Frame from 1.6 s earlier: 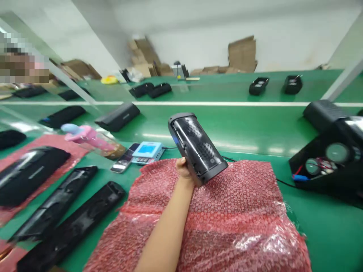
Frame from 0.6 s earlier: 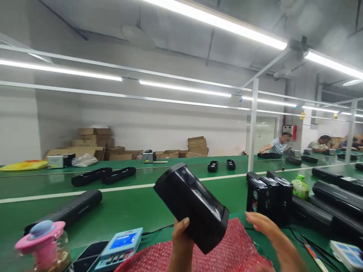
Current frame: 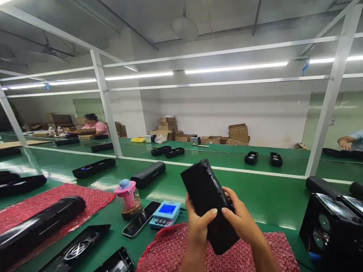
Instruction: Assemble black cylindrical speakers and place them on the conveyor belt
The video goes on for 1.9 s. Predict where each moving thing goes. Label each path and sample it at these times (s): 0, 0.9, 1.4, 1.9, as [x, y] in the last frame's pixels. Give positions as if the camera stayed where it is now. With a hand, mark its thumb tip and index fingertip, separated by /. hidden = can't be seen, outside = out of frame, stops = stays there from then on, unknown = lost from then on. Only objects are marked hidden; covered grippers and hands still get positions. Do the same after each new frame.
left hand: [217, 207]/[194, 189] [216, 207]/[195, 181] [213, 198]/[194, 183] [209, 198]/[193, 182]
right hand: [223, 211]/[221, 189] [218, 209]/[222, 186] [218, 214]/[221, 187] [212, 214]/[219, 188]

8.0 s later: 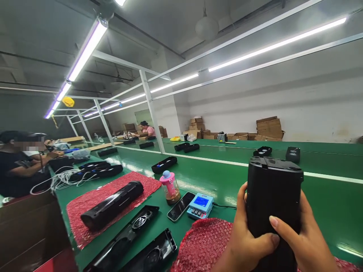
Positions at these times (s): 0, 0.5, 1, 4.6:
left hand: [280, 241]/[248, 185] [282, 249]/[249, 188] [282, 270]/[246, 189] unknown
right hand: [271, 208]/[288, 182] [272, 211]/[288, 184] [274, 217]/[286, 188] unknown

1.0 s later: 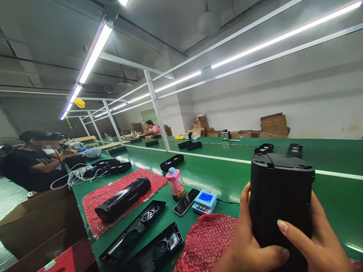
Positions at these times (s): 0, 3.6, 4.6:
black cylindrical speaker: [281, 213] hidden [269, 221]

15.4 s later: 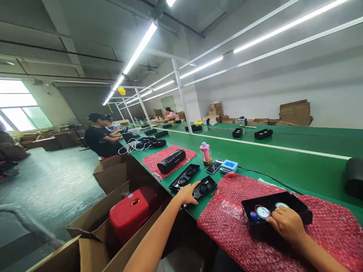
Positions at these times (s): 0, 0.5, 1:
open speaker housing with drivers: [276, 212] [282, 213] [275, 223]
black speaker cover panel: [200, 190] [252, 203] [270, 212]
left hand: [197, 205]/[200, 182] [259, 202]/[259, 190] [250, 194]/[251, 185]
right hand: [268, 217]/[276, 223] [285, 216]/[277, 208] [299, 234]/[276, 193]

